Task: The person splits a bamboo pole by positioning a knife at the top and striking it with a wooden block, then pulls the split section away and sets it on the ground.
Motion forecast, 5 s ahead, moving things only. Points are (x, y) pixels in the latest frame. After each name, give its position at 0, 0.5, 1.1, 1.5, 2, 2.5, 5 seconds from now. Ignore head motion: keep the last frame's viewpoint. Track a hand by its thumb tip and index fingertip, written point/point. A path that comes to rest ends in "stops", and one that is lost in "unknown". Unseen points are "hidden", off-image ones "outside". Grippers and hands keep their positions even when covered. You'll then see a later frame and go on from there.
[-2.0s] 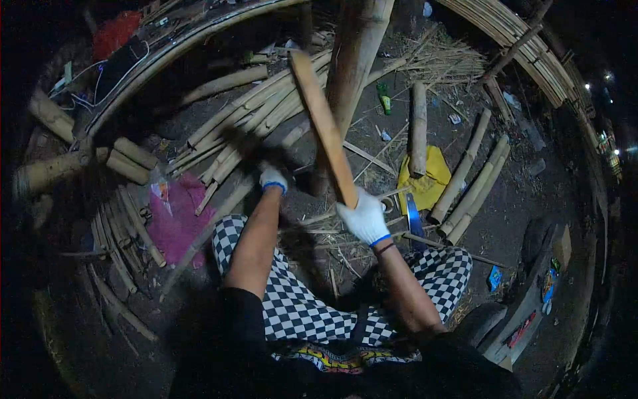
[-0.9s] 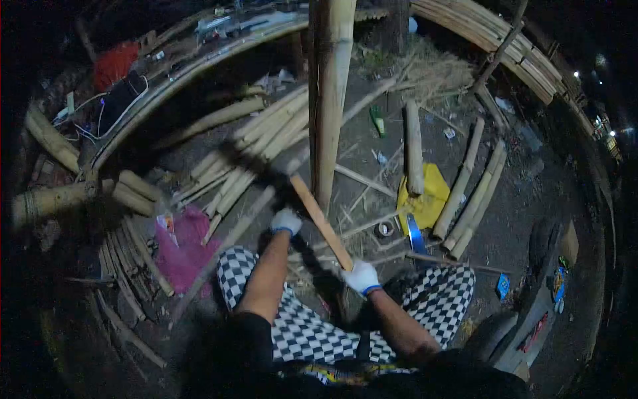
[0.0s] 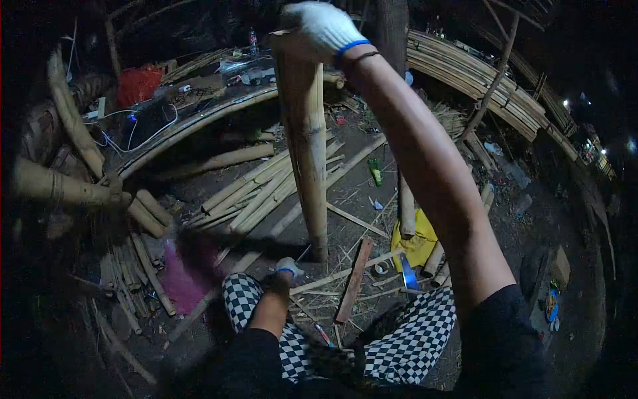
large knife with dark handle: (301, 255) (324, 263) stops
thick split bamboo pole: (308, 145) (298, 145) (293, 145) (286, 151) (286, 152) (294, 155) hidden
left hand: (304, 274)/(293, 268) (252, 17)/(251, 8) (288, 16)/(274, 25) (268, 24)/(257, 20) (253, 34)/(242, 37) (260, 32)/(252, 36) unknown
right hand: (280, 35)/(286, 10) (265, 38)/(269, 39) (268, 46)/(286, 33) (265, 33)/(268, 37) (273, 33)/(280, 34) (286, 30)/(288, 35) unknown

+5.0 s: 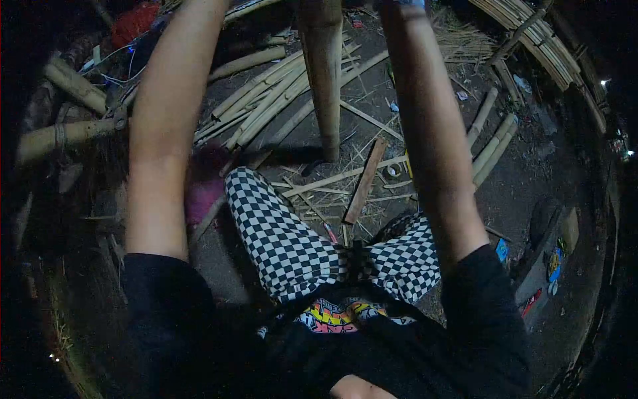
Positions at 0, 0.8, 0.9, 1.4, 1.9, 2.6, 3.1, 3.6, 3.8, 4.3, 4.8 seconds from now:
flat wooden block: (365, 181) (365, 181) (365, 181) (365, 181) (365, 181) (365, 181) (370, 166) (367, 174) stops
thick split bamboo pole: hidden hidden hidden hidden (282, 4) (280, 86) stops
pale bamboo pole: (480, 120) (480, 120) (480, 120) (480, 120) (480, 120) (480, 120) (484, 126) (473, 133) (466, 137) (461, 128) (461, 128)
cracked bamboo pole: (493, 148) (493, 148) (493, 148) (493, 148) (493, 148) (493, 148) (493, 148) (493, 148) (493, 148) (499, 134) (497, 131)

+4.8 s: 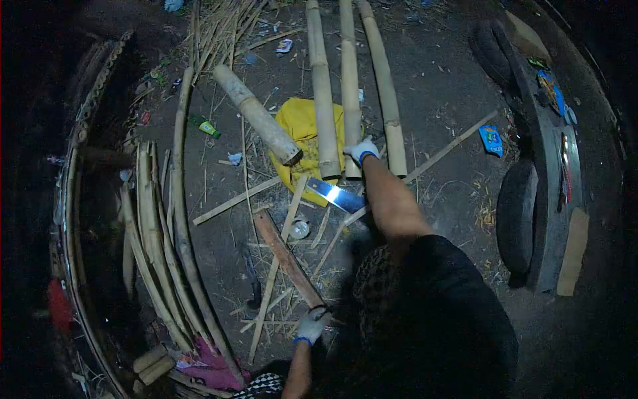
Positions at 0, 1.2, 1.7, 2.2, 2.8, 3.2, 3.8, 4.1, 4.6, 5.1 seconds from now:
large knife with dark handle: (252, 281) (252, 281) (252, 281) (252, 281) (254, 271) (247, 270) (128, 387) hidden hidden hidden
cracked bamboo pole: (350, 88) hidden hidden (151, 393) (115, 361) (115, 355) hidden hidden hidden hidden
left hand: (328, 315)/(323, 309) (213, 352)/(162, 333) outside unknown
right hand: (344, 150)/(370, 139) (155, 337)/(163, 327) outside (271, 300)/(280, 292) (250, 294)/(261, 284) (245, 293)/(255, 290) outside unknown

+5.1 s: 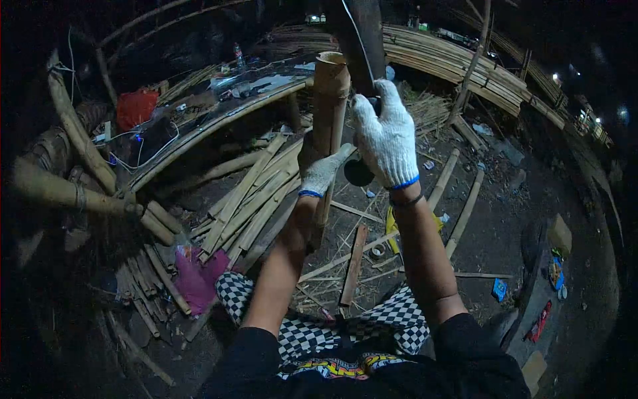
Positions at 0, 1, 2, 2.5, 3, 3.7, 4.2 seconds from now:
large knife with dark handle: (359, 55) (344, 55) (370, 52) (380, 60) (380, 62) stops
cracked bamboo pole: (326, 145) (324, 148) (342, 148) stops
left hand: (352, 147)/(324, 134) (347, 147)/(321, 132) (353, 171)/(337, 165) (357, 179)/(340, 166) (356, 178)/(342, 166) (358, 190)/(341, 177) (355, 189)/(338, 176)
right hand: (361, 98)/(368, 89) (345, 86)/(358, 74) (372, 73)/(382, 63) (385, 92)/(392, 80) (378, 91)/(388, 79) (387, 104)/(391, 94) (385, 96)/(388, 84)

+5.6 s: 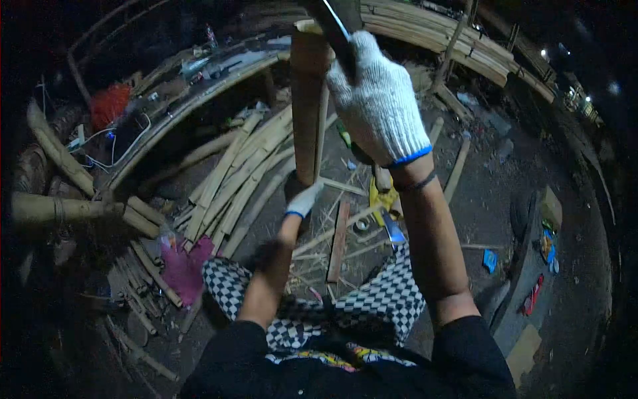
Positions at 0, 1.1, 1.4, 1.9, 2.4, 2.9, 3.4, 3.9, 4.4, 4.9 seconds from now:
large knife with dark handle: (334, 35) (328, 19) outside (342, 5) (338, 8) (340, 16) (323, 9) (308, 5) (287, 7) (267, 11)
cracked bamboo pole: (309, 130) (315, 127) (319, 104) (326, 126) (320, 123) (325, 134) (331, 86) (311, 121) (306, 120) (298, 120)
left hand: (323, 181)/(311, 174) (326, 180)/(314, 175) (331, 159)/(314, 145) (336, 191)/(325, 186) (341, 157)/(318, 143) (345, 161)/(327, 148) (350, 118)/(330, 102) (327, 165)/(312, 157) (351, 63)/(341, 42) (302, 149)/(291, 124)
right hand: (337, 68)/(348, 58) (349, 65)/(357, 53) (365, 42)/(374, 33) (362, 45)/(369, 40) (357, 67)/(367, 60) (371, 74)/(374, 63) (394, 2)/outside (332, 52)/(336, 42) outside (284, 52)/(305, 44)

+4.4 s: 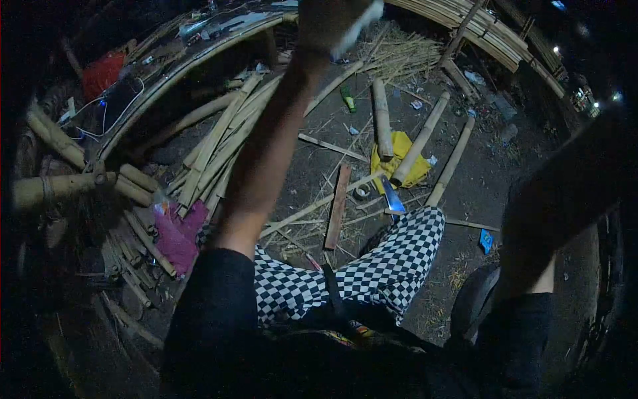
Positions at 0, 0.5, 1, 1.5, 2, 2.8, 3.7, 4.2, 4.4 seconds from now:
flat wooden block: (337, 207) (337, 207) (337, 207) (340, 202) (339, 204) hidden outside outside hidden
cracked bamboo pole: (317, 81) (314, 79) (299, 73) (274, 78) (300, 56) (323, 51) (321, 56) (332, 60) (329, 56)
left hand: (377, 25)/(367, 2) (316, 110)/(304, 83) (248, 32)/(248, 33) (201, 9)/(202, 14) (246, 6)/(246, 15) outside/(292, 16) outside/(296, 9) (317, 2)/(305, 4) (314, 2)/(300, 10)
right hand: outside (305, 4)/outside (430, 90)/(439, 86) (336, 208)/(349, 210) (329, 207)/(338, 210) unknown

